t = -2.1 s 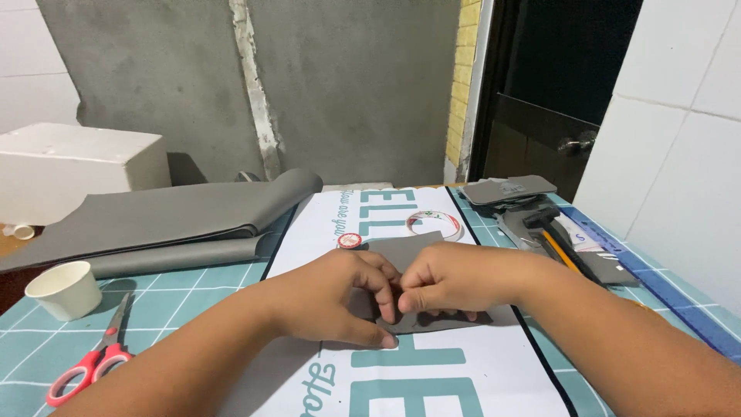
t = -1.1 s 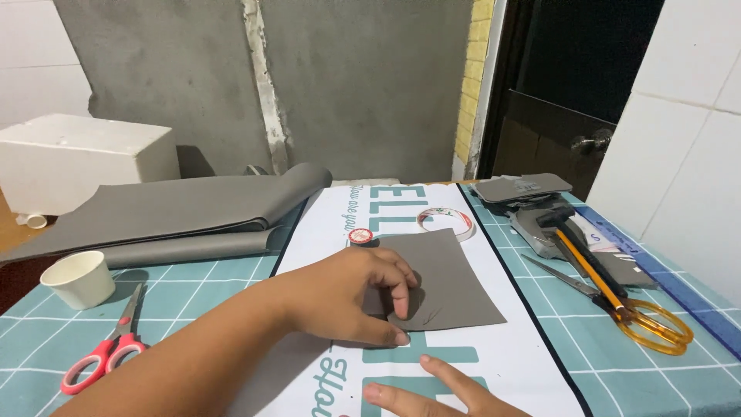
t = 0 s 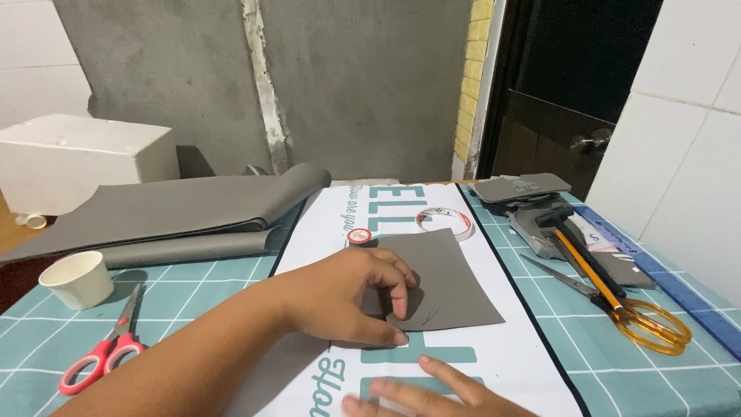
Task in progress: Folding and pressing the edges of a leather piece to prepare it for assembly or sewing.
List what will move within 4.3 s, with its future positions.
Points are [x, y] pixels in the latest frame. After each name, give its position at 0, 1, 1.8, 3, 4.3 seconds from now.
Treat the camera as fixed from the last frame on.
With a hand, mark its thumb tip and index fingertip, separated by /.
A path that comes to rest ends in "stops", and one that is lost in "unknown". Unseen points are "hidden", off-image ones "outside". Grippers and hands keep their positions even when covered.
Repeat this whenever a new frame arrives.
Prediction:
left hand: [398, 342]/[397, 324] [399, 342]/[402, 317] [395, 409]/[414, 312] [412, 367]/[420, 317] [397, 303]/[397, 300]
right hand: outside [417, 308]/[438, 303] [418, 310]/[443, 294] [419, 311]/[442, 294] [449, 297]/[410, 297]

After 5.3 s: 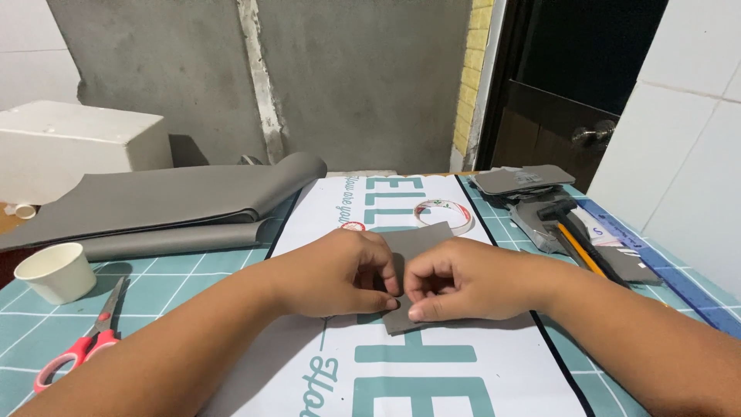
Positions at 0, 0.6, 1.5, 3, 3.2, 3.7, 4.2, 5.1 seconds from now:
left hand: [390, 300]/[391, 299] [405, 326]/[411, 317] [397, 319]/[399, 329] [413, 320]/[415, 318] [414, 315]/[415, 319] [417, 316]/[408, 322] [419, 313]/[410, 318] [413, 305]/[412, 317]
right hand: [410, 314]/[419, 316] [423, 321]/[428, 314] [449, 320]/[451, 326] [435, 314]/[427, 309] [430, 316]/[426, 315] [419, 324]/[421, 312] [414, 330]/[413, 308] [425, 312]/[425, 310]

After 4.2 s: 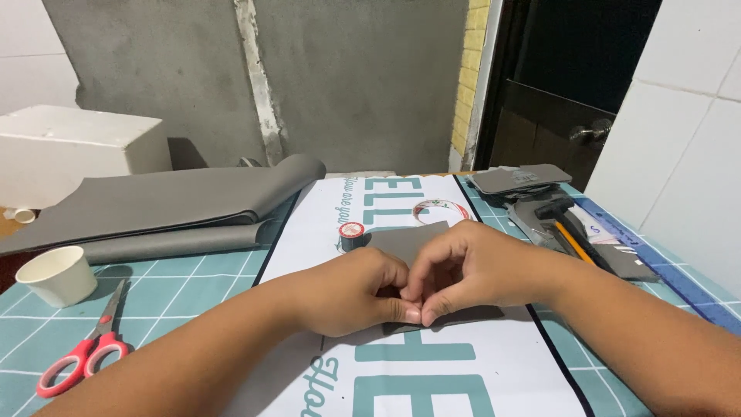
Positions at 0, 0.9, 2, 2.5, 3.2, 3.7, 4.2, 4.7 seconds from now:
left hand: [419, 311]/[410, 317] [413, 304]/[412, 315] [409, 303]/[408, 317] [407, 304]/[406, 318] [407, 306]/[407, 321] [406, 286]/[405, 313] [398, 288]/[401, 315] [400, 289]/[418, 294]
right hand: [414, 329]/[412, 306] [424, 311]/[425, 308] [420, 306]/[425, 299] [420, 308]/[424, 302] [418, 308]/[422, 299] [421, 304]/[413, 284] [418, 303]/[413, 306] [426, 299]/[435, 304]

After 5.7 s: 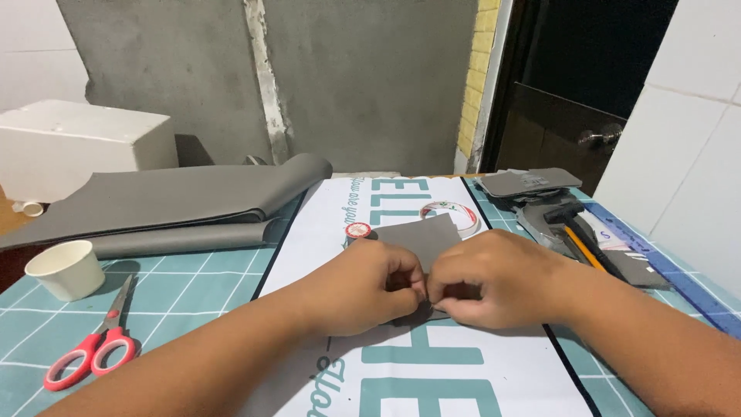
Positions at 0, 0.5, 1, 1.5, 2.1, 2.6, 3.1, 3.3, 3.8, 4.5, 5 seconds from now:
left hand: [416, 295]/[420, 301] [408, 296]/[409, 305] [399, 300]/[402, 313] [403, 292]/[412, 302] [395, 291]/[408, 298] [413, 314]/[418, 315] [402, 295]/[411, 292] [402, 292]/[408, 288] [406, 306]/[409, 301] [405, 311]/[404, 302] [406, 311]/[404, 304]
right hand: [440, 296]/[437, 303] [442, 305]/[437, 312] [445, 315]/[440, 323] [440, 300]/[433, 304] [441, 305]/[436, 316] [449, 282]/[433, 303] [451, 305]/[440, 302] [439, 306]/[425, 308] [438, 295]/[430, 305] [437, 300]/[431, 305] [442, 321]/[437, 305]

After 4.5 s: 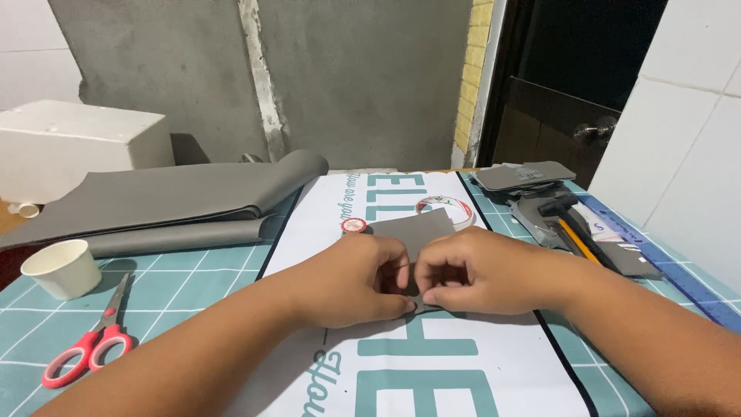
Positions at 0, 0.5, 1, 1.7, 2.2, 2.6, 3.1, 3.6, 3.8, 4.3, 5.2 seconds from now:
small folded gray leather piece: [426, 263] [426, 262] [425, 262] [427, 263] [426, 263] [427, 262] [433, 239] [434, 237] [433, 229] [417, 234] [436, 215]
left hand: [401, 304]/[400, 295] [402, 303]/[400, 297] [412, 304]/[414, 307] [412, 304]/[411, 310] [405, 307]/[409, 306] [398, 316]/[405, 306] [400, 235]/[401, 233] [395, 222]/[408, 231] [385, 204]/[403, 221] [379, 188]/[380, 187] [402, 228]/[404, 233]
right hand: [433, 292]/[426, 298] [437, 312]/[432, 297] [440, 279]/[433, 285] [429, 285]/[430, 293] [434, 294]/[428, 292] [433, 286]/[431, 299] [435, 238]/[426, 230] [436, 233]/[433, 230] [441, 227]/[440, 219] [444, 202]/[452, 158] [445, 204]/[438, 189]

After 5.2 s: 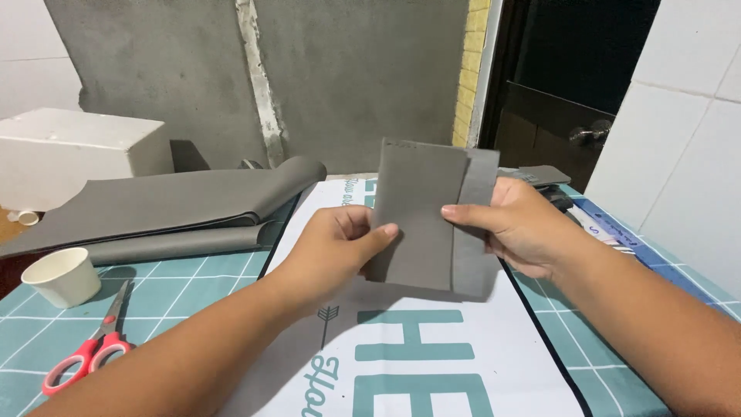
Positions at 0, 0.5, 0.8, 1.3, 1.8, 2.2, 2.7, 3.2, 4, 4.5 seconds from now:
small folded gray leather piece: [432, 219] [446, 278] [434, 295] [438, 307] [440, 271] [441, 237] [424, 234] [416, 270] [433, 274] [414, 202]
left hand: [398, 232]/[401, 237] [403, 267]/[404, 268] [395, 239]/[399, 250] [399, 241]/[399, 252] [394, 232]/[379, 253] [354, 183]/[368, 236] [349, 186]/[367, 205] [393, 222]/[402, 220] [397, 234]/[399, 232] [396, 242]/[394, 226]
right hand: [440, 207]/[433, 193] [444, 220]/[440, 217] [439, 229]/[439, 230] [429, 210]/[424, 225] [447, 181]/[440, 202] [475, 156]/[461, 179] [469, 162]/[451, 182] [447, 218]/[433, 220] [441, 215]/[428, 211] [465, 178]/[455, 178]

